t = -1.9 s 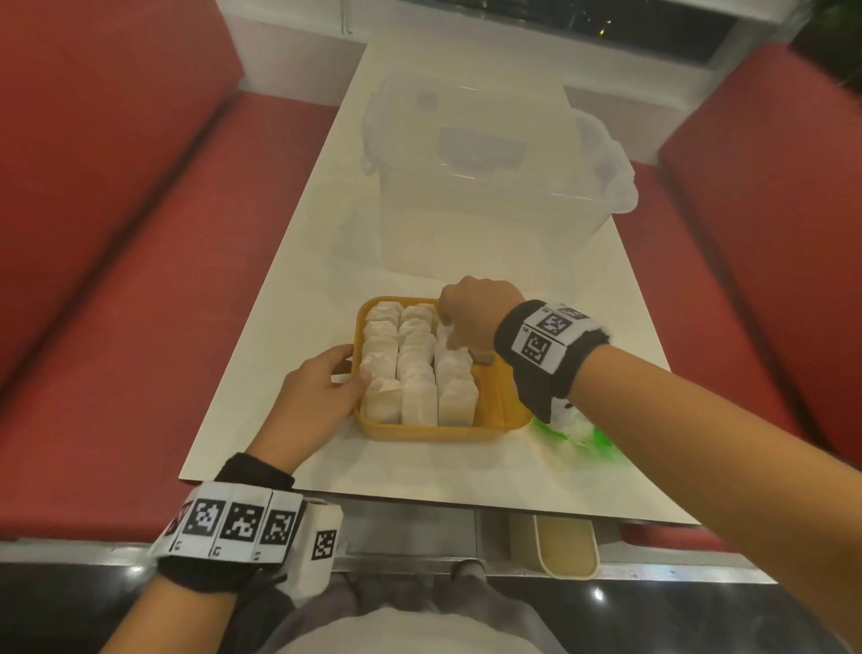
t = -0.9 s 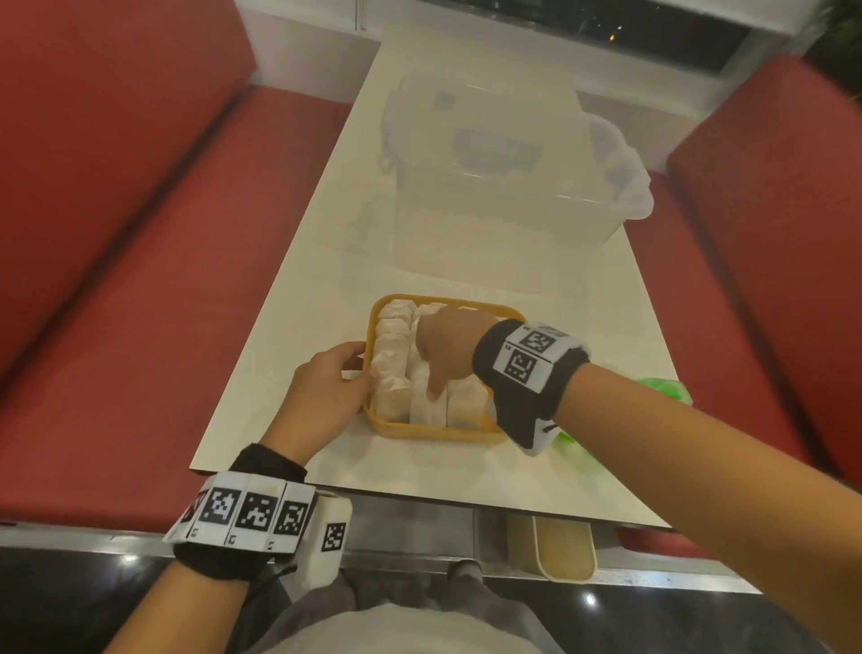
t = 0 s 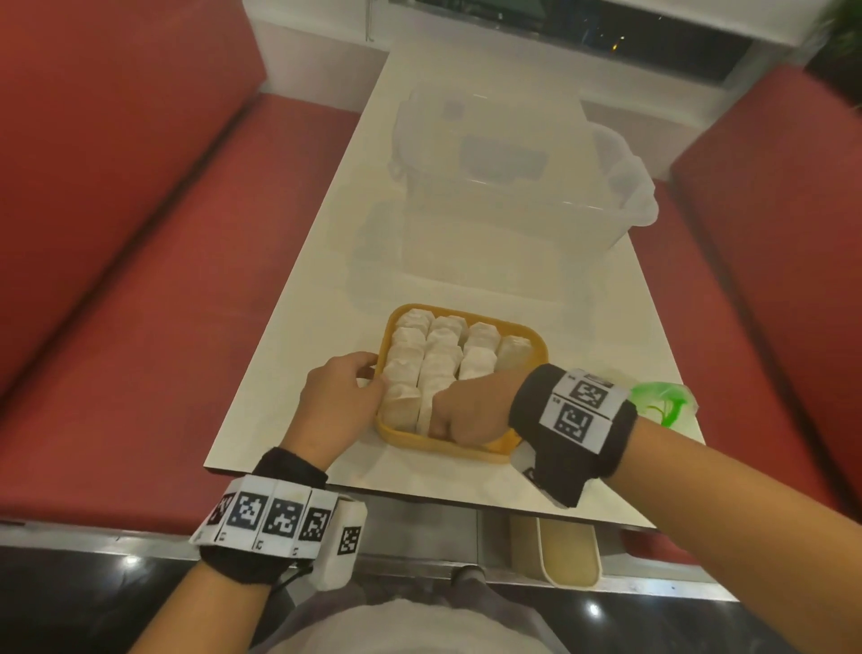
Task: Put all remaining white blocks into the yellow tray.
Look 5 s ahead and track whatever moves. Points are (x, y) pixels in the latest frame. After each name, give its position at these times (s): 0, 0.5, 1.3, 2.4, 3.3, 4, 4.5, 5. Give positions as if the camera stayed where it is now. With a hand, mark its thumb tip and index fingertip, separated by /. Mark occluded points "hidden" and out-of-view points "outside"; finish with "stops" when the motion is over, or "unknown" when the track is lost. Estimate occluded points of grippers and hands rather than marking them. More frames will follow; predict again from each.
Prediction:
clear and green plastic bag: (652, 403) (652, 403) (652, 403) (652, 403) (652, 403) (652, 403) (652, 403) (642, 421)
left hand: (382, 370)/(387, 355) (385, 373)/(397, 367) (385, 373)/(393, 360) (389, 371)/(395, 364) (386, 372)/(393, 362) (390, 373)/(396, 365) (385, 373)/(404, 374) (416, 343)/(398, 299)
right hand: (451, 426)/(443, 443) (454, 424)/(437, 437) (446, 327)/(440, 324) (462, 318)/(460, 315) (443, 316)/(431, 328) (479, 286)/(467, 291) (541, 420)/(548, 397) (681, 414)/(666, 396)

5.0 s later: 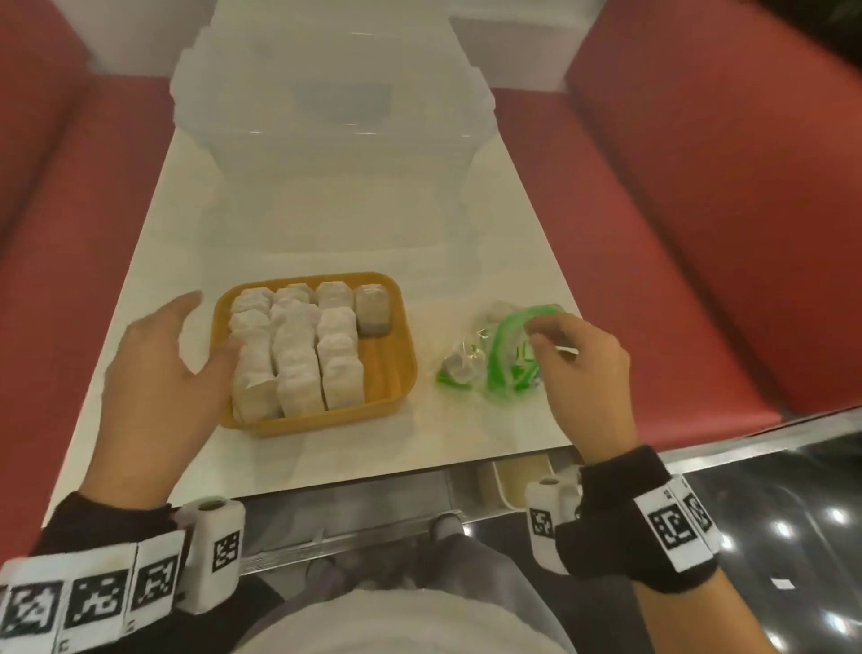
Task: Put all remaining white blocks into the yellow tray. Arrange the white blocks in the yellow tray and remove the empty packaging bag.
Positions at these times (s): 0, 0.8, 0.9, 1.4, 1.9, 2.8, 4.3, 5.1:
clear and green plastic bag: (501, 353) (625, 326) (612, 324) (552, 328) (526, 304) (505, 317) stops
white block: hidden hidden hidden hidden (517, 326) (459, 314) (373, 260) (302, 318)
white block: hidden hidden hidden hidden hidden (441, 324) (283, 312) (273, 351)
left hand: (235, 334)/(207, 290) (520, 375)/(562, 317) (533, 382)/(591, 322) (482, 368)/(514, 312) (487, 349)/(500, 297) (459, 266)/(492, 280) (296, 300)/(308, 297) (277, 288)/(333, 299)
right hand: (539, 336)/(524, 321) (521, 362)/(520, 326) (540, 350)/(538, 321) (508, 356)/(483, 334) (510, 315)/(506, 298) (452, 287)/(460, 264) (409, 259)/(383, 249) (317, 265)/(300, 267)

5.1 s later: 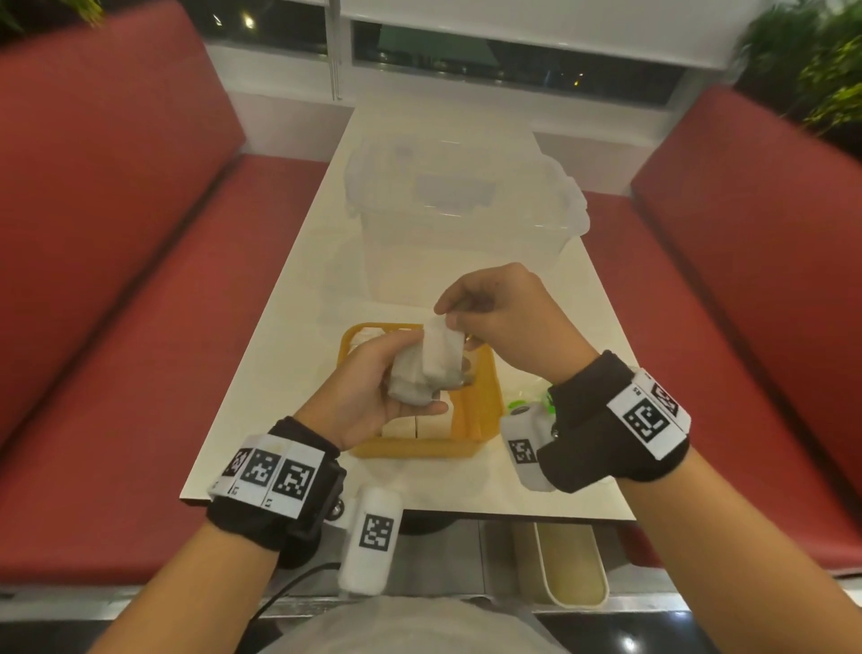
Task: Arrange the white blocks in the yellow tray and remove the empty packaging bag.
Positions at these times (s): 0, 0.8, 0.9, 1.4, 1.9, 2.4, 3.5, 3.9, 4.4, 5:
white block: (443, 351) (465, 358) (466, 369) (462, 376) stops
white block: (411, 375) (351, 376) (341, 380) (343, 380) (359, 377) (402, 372) (420, 364) (452, 335) (436, 369) (436, 355)
left hand: (425, 325)/(462, 341) (364, 350)/(384, 352) (352, 353)/(373, 355) (349, 364)/(373, 358) (362, 375)/(384, 357) (418, 363)/(423, 356) (408, 342)/(427, 346) (401, 357)/(420, 345) (424, 334)/(453, 337) (459, 375)/(452, 334)
right hand: (453, 313)/(440, 313) (475, 343)/(465, 339) (479, 347)/(463, 346) (471, 348)/(466, 350) (466, 351)/(463, 350) (415, 352)/(418, 346) (432, 343)/(437, 338) (454, 320)/(455, 324) (432, 343)/(435, 340) (432, 339)/(437, 338)

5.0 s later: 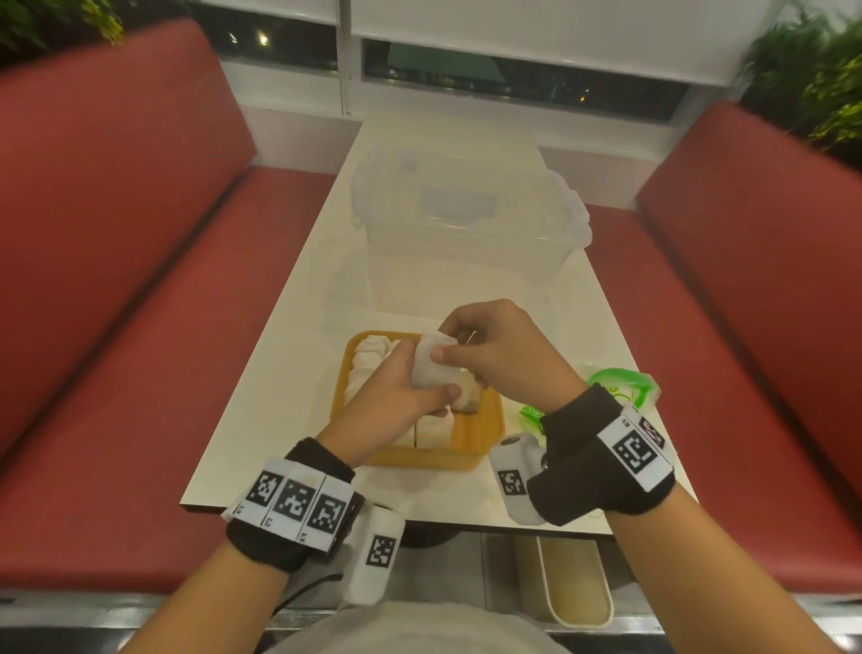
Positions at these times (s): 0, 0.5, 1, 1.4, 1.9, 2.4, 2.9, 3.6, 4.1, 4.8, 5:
clear and green plastic bag: (617, 387) (617, 387) (617, 387) (617, 387) (617, 387) (617, 387) (594, 399) (612, 403) (629, 396) (599, 385) (603, 374)
white block: (436, 364) (458, 365) (470, 409) (470, 401) (471, 406) stops
white block: hidden hidden hidden hidden hidden hidden hidden hidden hidden (641, 400) (593, 417)
left hand: (459, 385)/(453, 344) (436, 402)/(413, 346) (363, 403)/(341, 361) (360, 400)/(361, 371) (361, 400)/(359, 373) (356, 396)/(354, 371) (396, 369)/(389, 328) (565, 403)/(588, 380) (586, 410)/(623, 382) (598, 385)/(601, 368) (614, 368)/(583, 350)
right hand: (433, 349)/(438, 347) (464, 351)/(466, 345) (474, 395)/(472, 385) (479, 379)/(476, 377) (480, 374)/(474, 377) (512, 342)/(511, 330) (594, 429)/(585, 414) (599, 422)/(604, 405) (584, 420)/(578, 409) (643, 367)/(626, 378) (582, 363)/(564, 387)

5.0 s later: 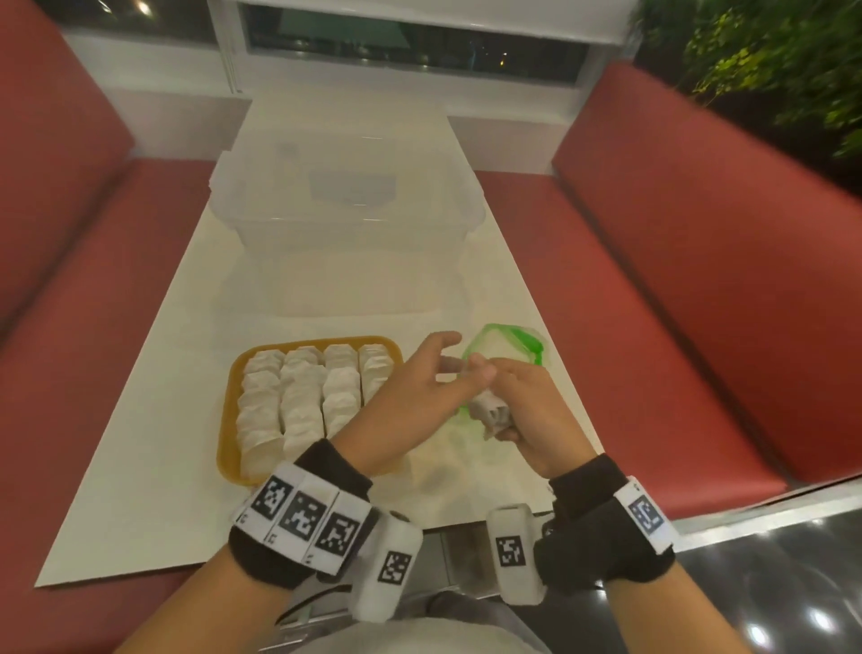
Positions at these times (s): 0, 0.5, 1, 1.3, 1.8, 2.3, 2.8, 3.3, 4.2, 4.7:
white block: (490, 409) (427, 382) (375, 361) (323, 375) (338, 383) (311, 401) (341, 406) (295, 417) (327, 391) (379, 429)
white block: hidden (391, 391) (328, 398) (303, 402) (265, 433) (258, 399) (246, 411) (248, 406) (298, 405) (224, 402)
left hand: (497, 360)/(475, 340) (392, 365)/(404, 361) (336, 371)/(349, 358) (296, 331)/(331, 349) (288, 396)/(296, 384) (314, 394)/(289, 384) (287, 393)/(280, 394) (294, 390)/(283, 390) (350, 411)/(346, 393) (267, 394)/(269, 385)
right hand: (474, 355)/(461, 380) (416, 368)/(408, 361) (373, 354)/(374, 347) (304, 372)/(317, 360) (320, 383)/(340, 338) (320, 386)/(312, 379) (349, 392)/(338, 384) (307, 380)/(293, 394) (333, 389)/(328, 375) (380, 423)/(374, 407)

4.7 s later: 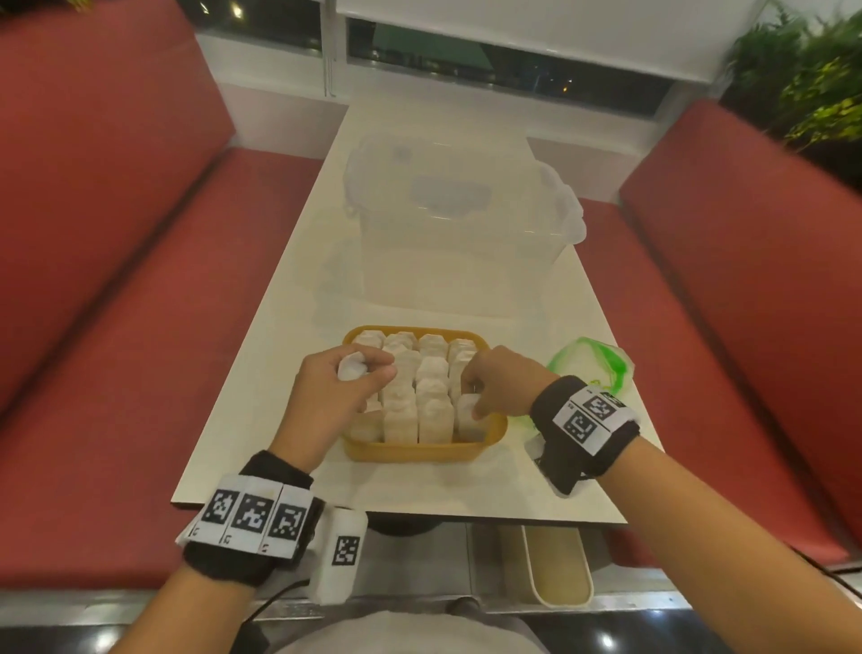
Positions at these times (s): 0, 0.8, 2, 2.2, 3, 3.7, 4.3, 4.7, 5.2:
white block: (353, 367) (342, 371) (405, 379) (422, 377) (433, 379) (449, 385) (469, 427) (474, 443) (478, 431)
left hand: (388, 366)/(392, 358) (370, 370)/(377, 365) (407, 334)/(418, 357) (415, 346)/(439, 360) (444, 371)/(426, 346) (443, 390)/(450, 382) (355, 407)/(357, 371) (352, 426)/(365, 379) (358, 422)/(364, 374)
right hand: (471, 412)/(464, 396) (472, 388)/(462, 392) (411, 350)/(426, 358) (430, 349)/(434, 362) (454, 376)/(450, 376) (445, 376)/(447, 370) (474, 423)/(467, 425) (481, 433)/(464, 438) (492, 404)/(484, 409)

